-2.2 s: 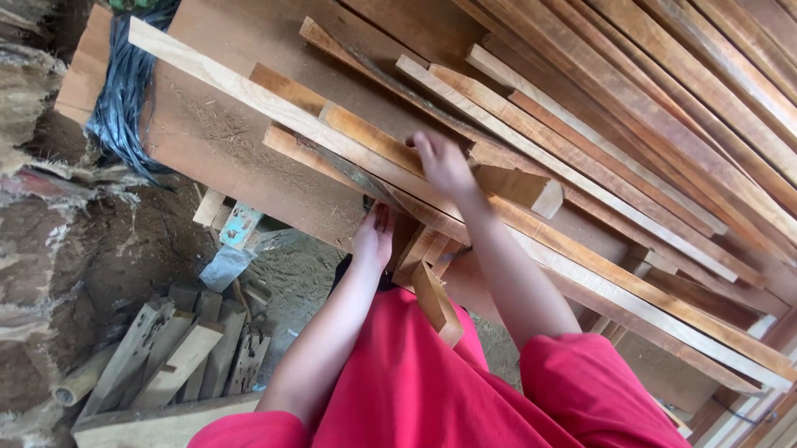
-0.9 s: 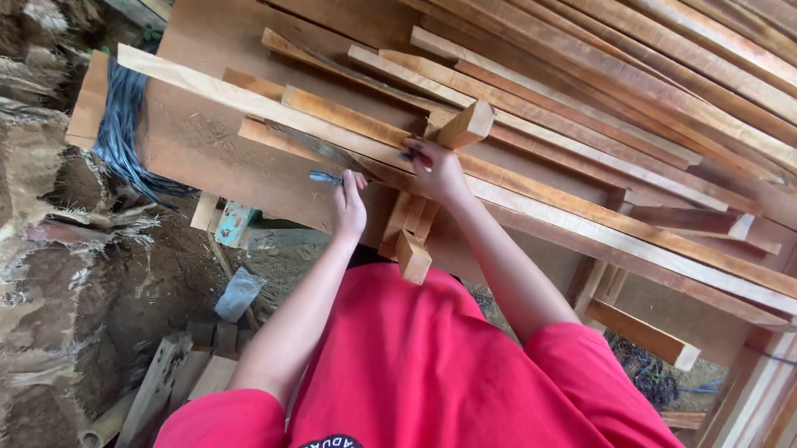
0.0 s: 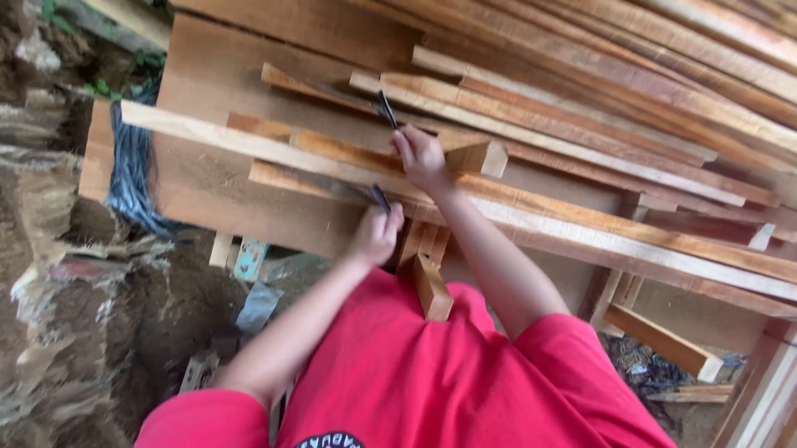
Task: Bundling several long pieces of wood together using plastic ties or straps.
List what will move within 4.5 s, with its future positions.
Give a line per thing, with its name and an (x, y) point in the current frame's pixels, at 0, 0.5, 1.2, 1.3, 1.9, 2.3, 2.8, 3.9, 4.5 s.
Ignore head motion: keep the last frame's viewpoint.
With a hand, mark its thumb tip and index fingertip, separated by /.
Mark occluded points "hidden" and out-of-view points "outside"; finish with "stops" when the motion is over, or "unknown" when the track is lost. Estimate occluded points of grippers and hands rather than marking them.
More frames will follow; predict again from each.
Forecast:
black plastic strap: (391, 139) (390, 142) (383, 164) (383, 162) (369, 158) (384, 148) (383, 162) (378, 180) (375, 187)
left hand: (398, 206)/(400, 234) (397, 173)/(402, 171) (385, 169)/(389, 166) (382, 175)/(384, 178) (377, 152)/(376, 163) (392, 147)/(385, 166) (386, 166)/(385, 168) (389, 185)/(387, 185) (393, 184)/(391, 184)
right hand: (392, 131)/(393, 148) (393, 143)/(391, 149) (399, 158)/(392, 155) (402, 150)/(397, 148) (385, 177)/(385, 175) (382, 176)/(390, 179) (388, 174)/(391, 178) (390, 178)/(387, 176) (394, 190)/(402, 183)

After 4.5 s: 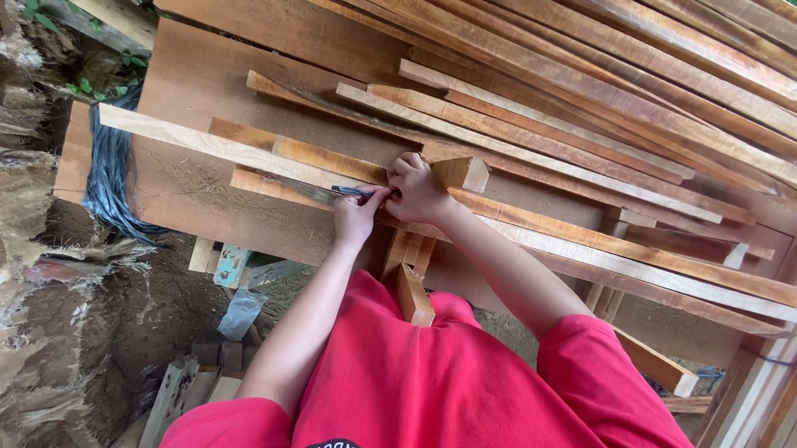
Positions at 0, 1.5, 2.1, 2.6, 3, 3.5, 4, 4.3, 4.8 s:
black plastic strap: (371, 193) (385, 193) (389, 183) (394, 179) (399, 174) (385, 182) (387, 170) stops
left hand: (389, 191)/(387, 191) (386, 206)/(376, 223) (394, 192)/(390, 204) (397, 193)/(393, 203) (393, 200)/(395, 202) (369, 165)/(372, 194) (393, 181)/(396, 172) (388, 191)/(397, 180) (393, 189)/(400, 181)
right hand: (390, 196)/(397, 190) (399, 157)/(401, 162) (396, 156)/(397, 165) (414, 184)/(412, 167) (395, 168)/(407, 181) (396, 154)/(397, 166) (393, 143)/(393, 154) (394, 166)/(395, 172) (414, 121)/(415, 120)

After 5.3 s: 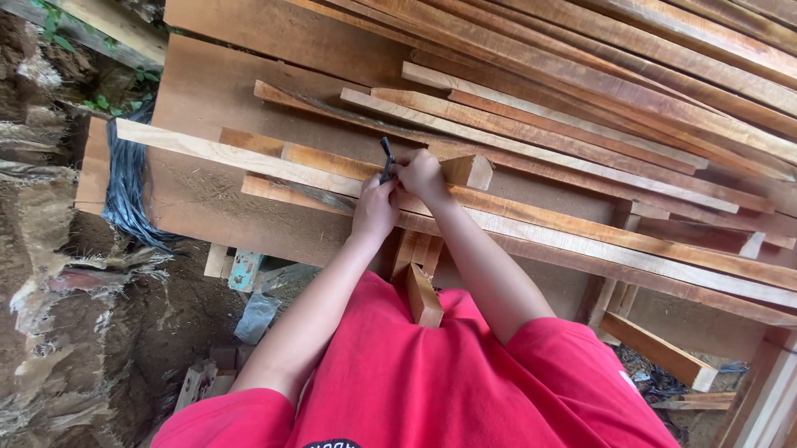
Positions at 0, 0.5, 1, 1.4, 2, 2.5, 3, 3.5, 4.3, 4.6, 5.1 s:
black plastic strap: (387, 169) (383, 188) (383, 192) (385, 187) (389, 167) (390, 167) (399, 181) (390, 180) (402, 176) (402, 177) (395, 181)
left hand: (393, 193)/(398, 184) (370, 228)/(311, 203) (373, 188)/(373, 183) (379, 195)/(376, 190) (395, 161)/(394, 167) (389, 173)/(386, 195) (407, 202)/(402, 216) (388, 129)/(396, 154) (410, 202)/(409, 208) (415, 203)/(406, 214) (370, 155)/(385, 172)
right hand: (394, 167)/(393, 168) (392, 165)/(393, 164) (391, 166)/(392, 172) (391, 164)/(393, 173) (390, 164)/(389, 168) (393, 154)/(394, 157) (396, 153)/(392, 164) (393, 157)/(388, 165) (404, 152)/(398, 165) (401, 170)/(398, 172) (396, 158)/(395, 163)

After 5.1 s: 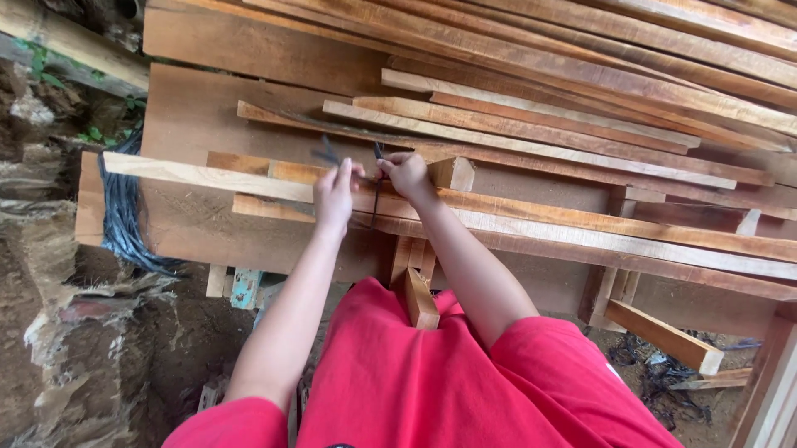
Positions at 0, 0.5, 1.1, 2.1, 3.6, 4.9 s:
left hand: (347, 163)/(364, 178) (384, 131)/(387, 144) (365, 180)/(365, 178) (361, 175)/(362, 174) (375, 175)/(373, 174) (380, 152)/(375, 157)
right hand: (377, 163)/(377, 169) (378, 176)/(378, 180) (382, 172)/(379, 176) (379, 170)/(375, 168) (381, 173)/(373, 167) (391, 191)/(397, 193)

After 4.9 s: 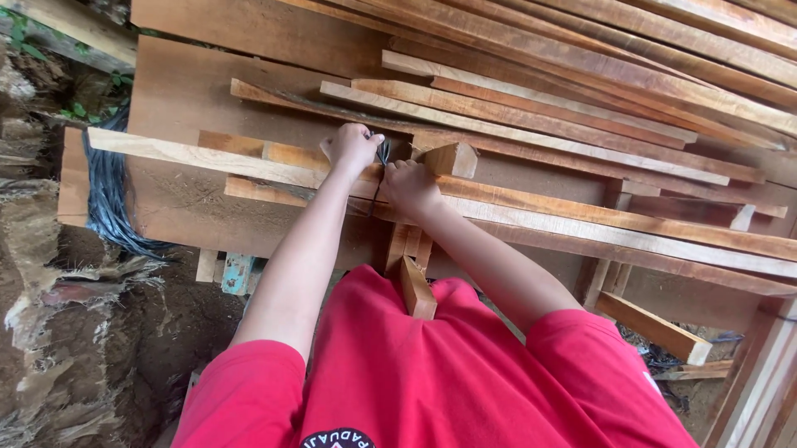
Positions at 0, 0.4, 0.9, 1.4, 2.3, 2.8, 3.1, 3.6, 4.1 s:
black plastic strap: hidden hidden hidden hidden hidden hidden hidden (113, 222) (138, 211)
left hand: (381, 139)/(375, 144) (382, 134)/(372, 141) (382, 131)/(371, 138) (399, 218)/(382, 170) (355, 199)/(341, 170) (171, 240)/(159, 227) (121, 240)/(118, 231) (94, 234)/(101, 213) (130, 223)/(121, 203)
right hand: (392, 179)/(397, 181) (378, 178)/(399, 183) (383, 174)/(391, 178) (430, 229)/(459, 180) (434, 205)/(433, 195) (198, 207)/(193, 196) (127, 221)/(129, 208) (102, 197)/(122, 196) (133, 194)/(129, 190)

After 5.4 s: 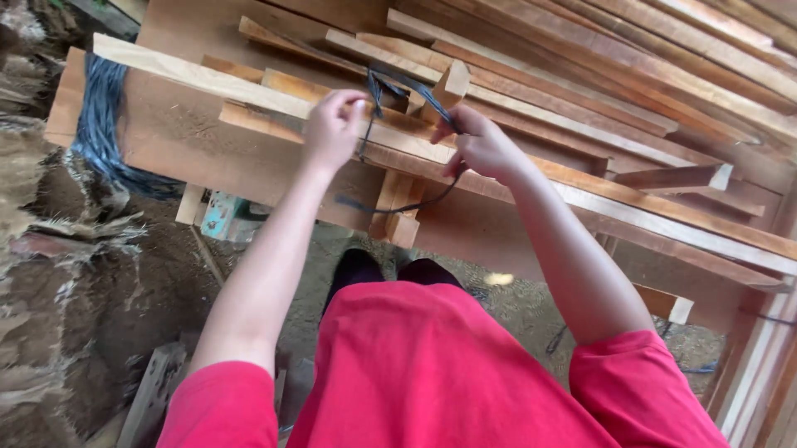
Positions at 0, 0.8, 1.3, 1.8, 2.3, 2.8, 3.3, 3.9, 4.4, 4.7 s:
black plastic strap: (456, 139) (589, 208) (589, 220) (536, 265) (538, 249) (532, 201) (546, 192) (612, 219) (579, 173) (596, 182)
left hand: (361, 101)/(367, 98) (579, 149)/(552, 154) (598, 226)/(598, 241) (570, 257)/(565, 256) (575, 182)/(537, 184) (541, 195)/(537, 196) (555, 164)/(550, 160) (590, 203)/(585, 206) (578, 190)/(563, 202) (587, 191)/(574, 199)
right hand: (464, 143)/(439, 124) (607, 230)/(579, 211) (608, 198)/(589, 190) (517, 265)/(513, 270) (523, 246)/(524, 243) (535, 246)/(526, 254) (540, 262)/(532, 271) (619, 164)/(607, 183) (564, 206)/(573, 192) (580, 200)/(574, 195)

